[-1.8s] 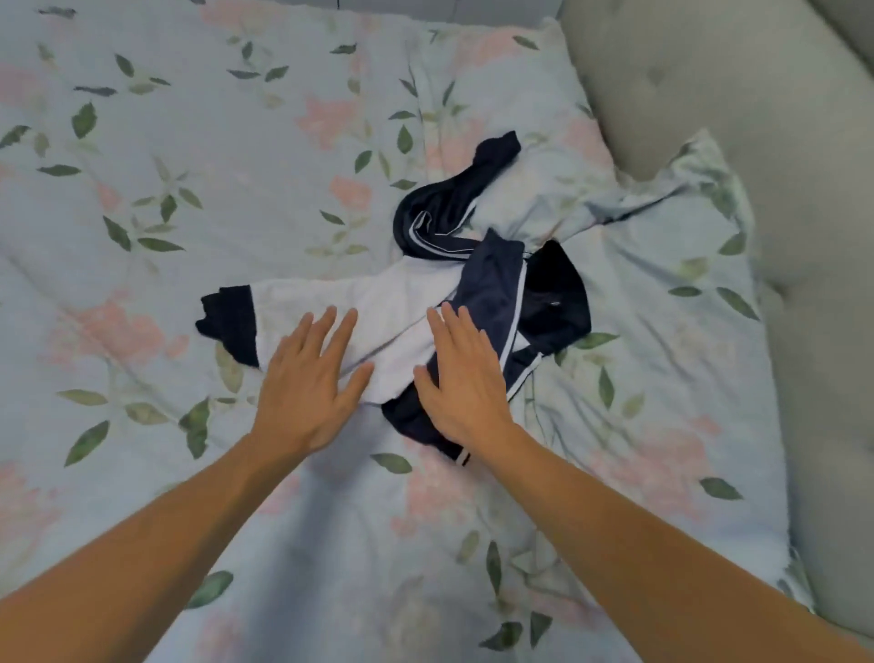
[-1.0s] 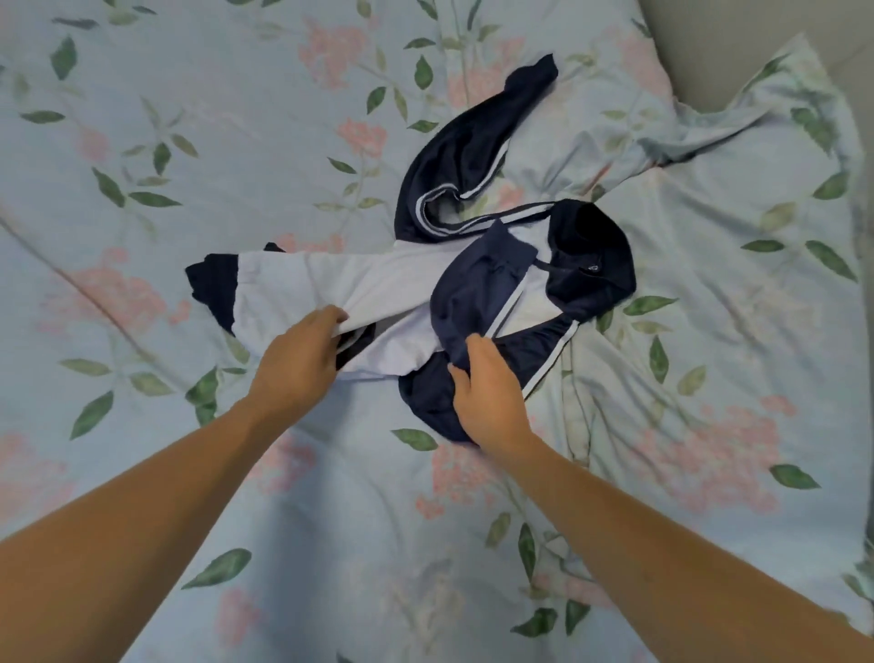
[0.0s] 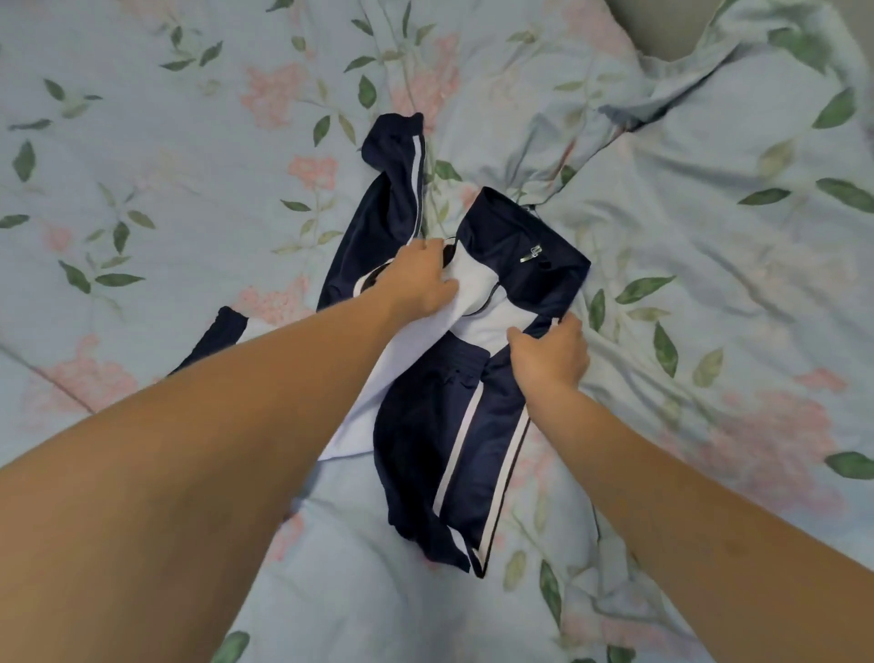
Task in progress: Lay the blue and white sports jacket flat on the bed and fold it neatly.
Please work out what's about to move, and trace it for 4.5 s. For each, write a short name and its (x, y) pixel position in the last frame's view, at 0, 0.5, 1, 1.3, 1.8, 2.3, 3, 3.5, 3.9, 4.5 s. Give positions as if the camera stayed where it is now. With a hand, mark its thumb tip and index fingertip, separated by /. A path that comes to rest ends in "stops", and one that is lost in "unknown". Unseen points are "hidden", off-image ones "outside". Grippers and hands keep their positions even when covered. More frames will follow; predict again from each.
navy and white sports jacket: (426, 355) (396, 344) hidden hidden hidden hidden (301, 463) (316, 458) (309, 424) (318, 431)
left hand: (450, 281)/(435, 264) (383, 191)/(392, 206) unknown
right hand: (512, 329)/(553, 321) (546, 272)/(525, 268) unknown

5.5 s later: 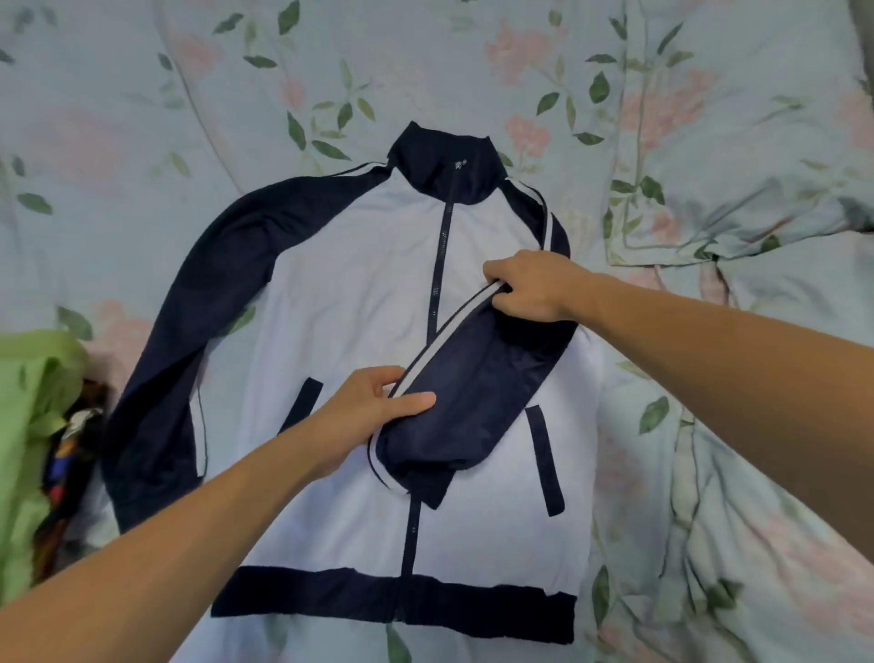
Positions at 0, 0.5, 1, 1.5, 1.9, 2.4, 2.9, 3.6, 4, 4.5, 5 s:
navy and white sports jacket: (417, 383) (392, 386) (357, 348) (303, 318) (266, 335) (236, 314) (208, 308) (370, 369) (395, 376) (315, 330) (210, 292)
left hand: (435, 396)/(437, 390) (304, 376)/(294, 339) (197, 297)/(187, 310) (137, 261)/(137, 270) (21, 198)/(29, 239) outside outside (301, 364)/(295, 360) (330, 420)/(318, 429) (92, 257)/(69, 270) outside
right hand: (498, 298)/(501, 294) (451, 323)/(420, 292) (199, 300)/(223, 265) (180, 237)/(195, 243) (180, 181)/(177, 191) (152, 234)/(151, 222) (160, 210)/(141, 180) (325, 328)/(319, 314) (362, 348)/(359, 349) (255, 230)/(273, 241) (94, 191)/(119, 201)

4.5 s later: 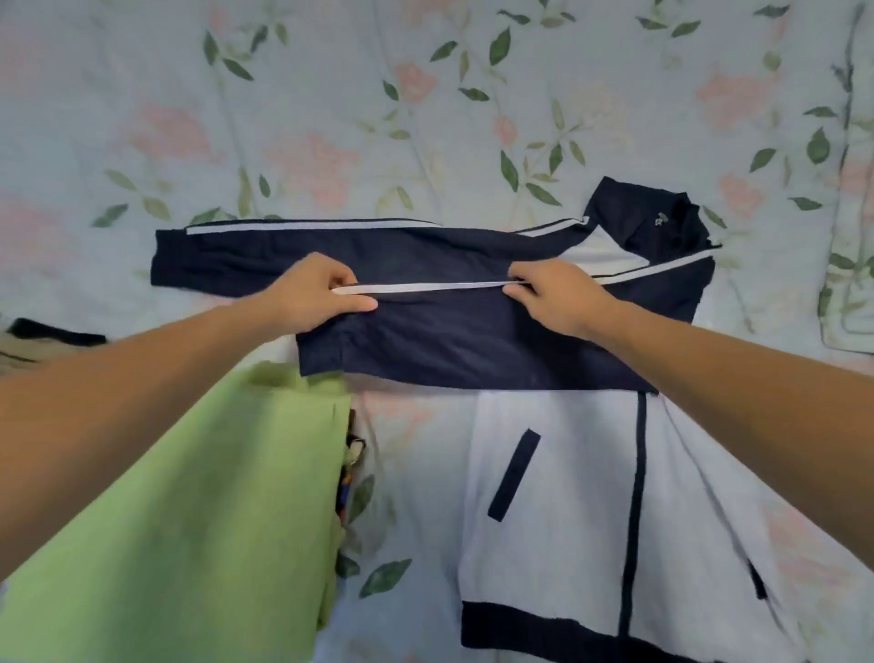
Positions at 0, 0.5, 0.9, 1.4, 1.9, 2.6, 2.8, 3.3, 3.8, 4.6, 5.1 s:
navy and white sports jacket: (601, 410) (491, 355) (517, 364) (555, 376) (582, 401) (567, 437) (562, 443) (558, 415) (498, 364) (504, 359) (521, 376)
left hand: (378, 305)/(354, 312) (221, 237)/(190, 243) (213, 221)/(193, 231) (467, 326)/(488, 285) (562, 452)/(539, 435) (518, 549)/(513, 546) (466, 534)/(462, 541) (440, 424)/(418, 366) (212, 267)/(145, 264) (289, 272)/(261, 277) (466, 286)/(464, 257)
right hand: (508, 287)/(522, 299) (344, 225)/(364, 236) (397, 236)/(404, 233) (514, 341)/(528, 306) (602, 517)/(619, 501) (514, 616)/(523, 621) (506, 614)/(499, 599) (464, 476)/(469, 412) (290, 306)/(307, 263) (325, 288)/(328, 253) (481, 266)/(476, 268)

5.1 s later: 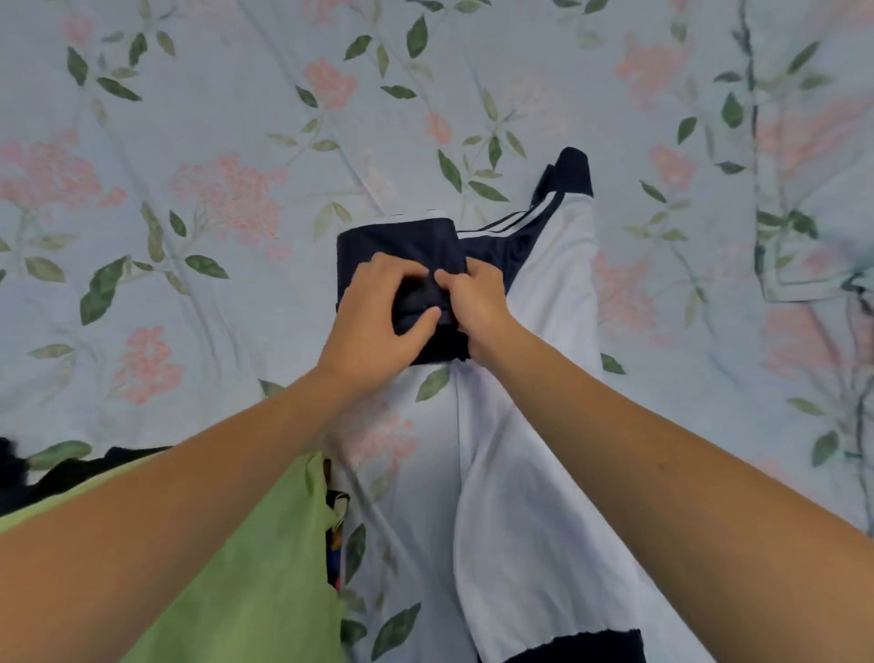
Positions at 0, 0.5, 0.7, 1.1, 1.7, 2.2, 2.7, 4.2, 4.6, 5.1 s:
navy and white sports jacket: (505, 396) (537, 401) (535, 407) (538, 415) (545, 427) (551, 391) (532, 369) (535, 356) (546, 399) outside
left hand: (431, 311)/(423, 279) (527, 340)/(527, 295) (519, 353)/(512, 305) (476, 578)/(519, 523) (479, 614)/(502, 601) (501, 533)/(517, 478) (469, 528)/(517, 469) (500, 396)/(424, 361) (469, 439)/(443, 374) outside
right hand: (440, 282)/(436, 285) (614, 300)/(620, 264) (570, 328)/(558, 283) (626, 524)/(575, 486) (637, 592)/(610, 565) (614, 505)/(607, 487) (608, 499)/(577, 459) (571, 362)/(627, 309) (580, 401)/(609, 351) outside/(282, 542)

